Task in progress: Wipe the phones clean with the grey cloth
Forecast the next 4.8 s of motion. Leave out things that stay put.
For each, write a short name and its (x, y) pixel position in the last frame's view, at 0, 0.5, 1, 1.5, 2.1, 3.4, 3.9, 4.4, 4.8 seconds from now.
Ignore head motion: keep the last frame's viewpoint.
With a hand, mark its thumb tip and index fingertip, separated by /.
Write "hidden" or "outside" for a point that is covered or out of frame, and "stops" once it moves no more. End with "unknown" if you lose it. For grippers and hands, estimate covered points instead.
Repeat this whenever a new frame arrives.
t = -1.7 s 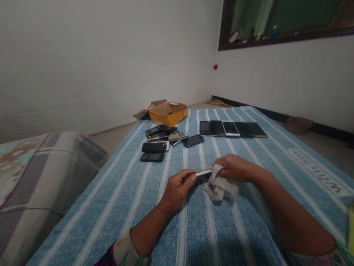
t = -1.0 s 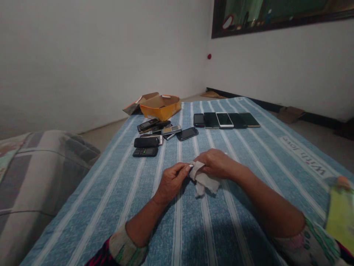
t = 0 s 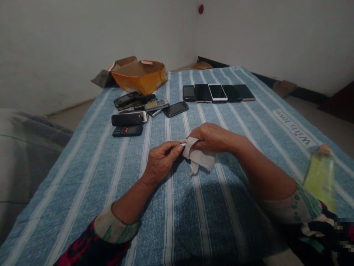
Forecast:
grey cloth: (198, 156) (207, 151) (203, 153) (208, 149) (202, 154) (202, 155) (207, 151) (209, 139) (210, 112)
left hand: (183, 147)/(185, 147) (182, 146)/(183, 148) (181, 146)/(184, 148) (173, 143)/(176, 146) (173, 147)/(177, 149) (169, 146)/(174, 150) stops
right hand: (192, 146)/(192, 151) (201, 142)/(205, 146) (196, 143)/(201, 148) (202, 140)/(205, 145) (198, 145)/(199, 151) (200, 142)/(203, 148) (206, 141)/(210, 146) (208, 134)/(211, 139) (215, 102)/(211, 95)

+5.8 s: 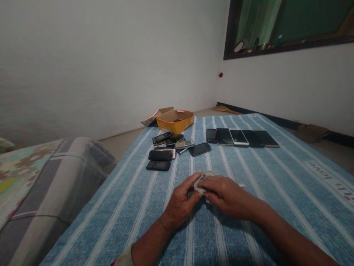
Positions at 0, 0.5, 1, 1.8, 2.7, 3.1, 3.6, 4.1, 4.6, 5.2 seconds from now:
grey cloth: (203, 183) (203, 184) (204, 185) (222, 179) (204, 180) (212, 182) (225, 178) (220, 179) (202, 186) (202, 187)
left hand: (202, 192)/(203, 175) (203, 192)/(200, 194) (205, 193)/(201, 192) (203, 189)/(205, 196) (203, 190)/(203, 176) (203, 189)/(206, 193) (202, 188)/(205, 194) (202, 188)/(205, 192) (203, 191)/(206, 185) (202, 189)/(200, 190)
right hand: (206, 195)/(199, 197) (208, 195)/(200, 198) (208, 195)/(203, 199) (230, 188)/(231, 196) (208, 191)/(205, 195) (222, 190)/(221, 197) (234, 185)/(235, 194) (228, 186)/(230, 195) (208, 192)/(203, 194) (210, 192)/(206, 192)

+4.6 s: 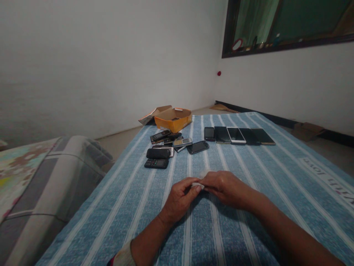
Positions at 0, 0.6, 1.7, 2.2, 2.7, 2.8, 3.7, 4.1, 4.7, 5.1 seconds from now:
white-edged smartphone: hidden hidden (214, 185) (215, 185) (215, 185) (215, 186) (218, 184) (217, 184) (207, 192) (212, 190)
grey cloth: (199, 183) (199, 184) (222, 177) (230, 175) (229, 170) (227, 170) (197, 178) (196, 185) (198, 184) (204, 183)
left hand: (200, 187)/(203, 182) (199, 186)/(197, 187) (198, 184)/(198, 188) (198, 184)/(198, 188) (198, 184)/(198, 188) (198, 184)/(198, 188) (197, 186)/(195, 167) (196, 185)/(196, 188) (195, 186)/(198, 185) (195, 186)/(199, 182)
right hand: (205, 189)/(200, 190) (207, 188)/(203, 189) (232, 181)/(229, 184) (237, 179)/(235, 180) (235, 165)/(234, 169) (232, 163)/(230, 167) (203, 187)/(201, 190) (205, 187)/(200, 189) (209, 187)/(205, 188) (216, 184)/(210, 186)

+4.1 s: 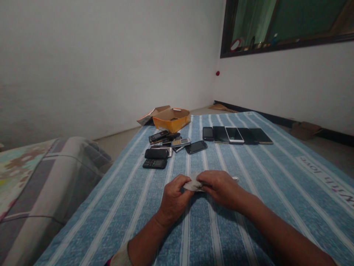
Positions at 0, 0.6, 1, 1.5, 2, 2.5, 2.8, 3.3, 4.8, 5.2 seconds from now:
white-edged smartphone: (215, 184) (205, 192) (209, 190) (212, 187) (213, 185) (213, 185) (206, 189) hidden hidden (209, 189)
grey cloth: (194, 185) (197, 184) (202, 183) (213, 179) (229, 176) (230, 176) (203, 179) (199, 185) (200, 185) (206, 182)
left hand: (194, 185)/(194, 187) (193, 186)/(197, 185) (193, 186)/(197, 182) (195, 185)/(198, 183) (194, 184)/(198, 184) (194, 184)/(197, 184) (195, 185)/(197, 176) (195, 186)/(199, 183) (195, 185)/(200, 185) (195, 185)/(199, 179)
right hand: (203, 187)/(198, 189) (208, 186)/(203, 188) (214, 184)/(208, 186) (226, 181)/(221, 182) (237, 178)/(233, 180) (234, 173)/(231, 176) (215, 184)/(212, 188) (205, 188)/(201, 190) (205, 186)/(203, 190) (214, 183)/(214, 189)

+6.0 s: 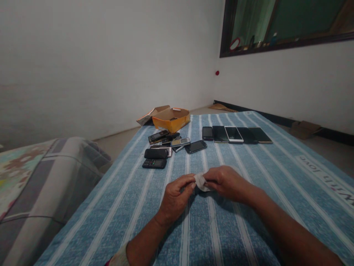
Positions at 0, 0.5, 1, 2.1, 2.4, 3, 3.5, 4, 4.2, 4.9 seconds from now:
white-edged smartphone: (199, 188) (208, 187) (211, 185) (212, 184) (212, 184) (211, 185) (206, 186) (201, 187) (199, 188) (207, 186)
grey cloth: (202, 182) (209, 180) (223, 177) (238, 185) (238, 185) (233, 189) (198, 188) (207, 187) (204, 188) (216, 185)
right hand: (207, 183)/(208, 189) (216, 182)/(220, 189) (228, 179)/(232, 186) (230, 179)/(227, 185) (232, 179)/(230, 185) (226, 175)/(221, 183) (203, 189)/(196, 190) (213, 183)/(211, 189) (209, 183)/(206, 189) (222, 181)/(224, 189)

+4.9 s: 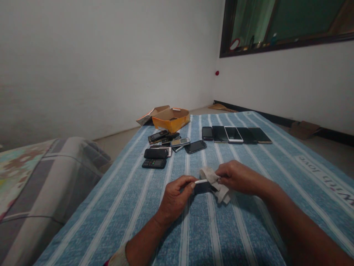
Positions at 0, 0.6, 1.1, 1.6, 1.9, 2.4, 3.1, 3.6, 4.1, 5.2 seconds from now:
white-edged smartphone: (207, 185) (211, 185) (211, 185) (209, 184) (209, 184) (209, 185) (208, 185) (201, 189) (196, 193) (198, 188)
grey cloth: (216, 185) (229, 184) (235, 183) (224, 172) (202, 188) (203, 188) (227, 188) (212, 190) (207, 191) (205, 163)
right hand: (221, 181)/(224, 189) (232, 179)/(236, 184) (238, 176)/(240, 182) (227, 166)/(223, 173) (204, 184)/(201, 187) (204, 184)/(203, 188) (223, 180)/(228, 188) (210, 182)/(213, 189) (205, 183)/(207, 189) (211, 175)/(201, 164)

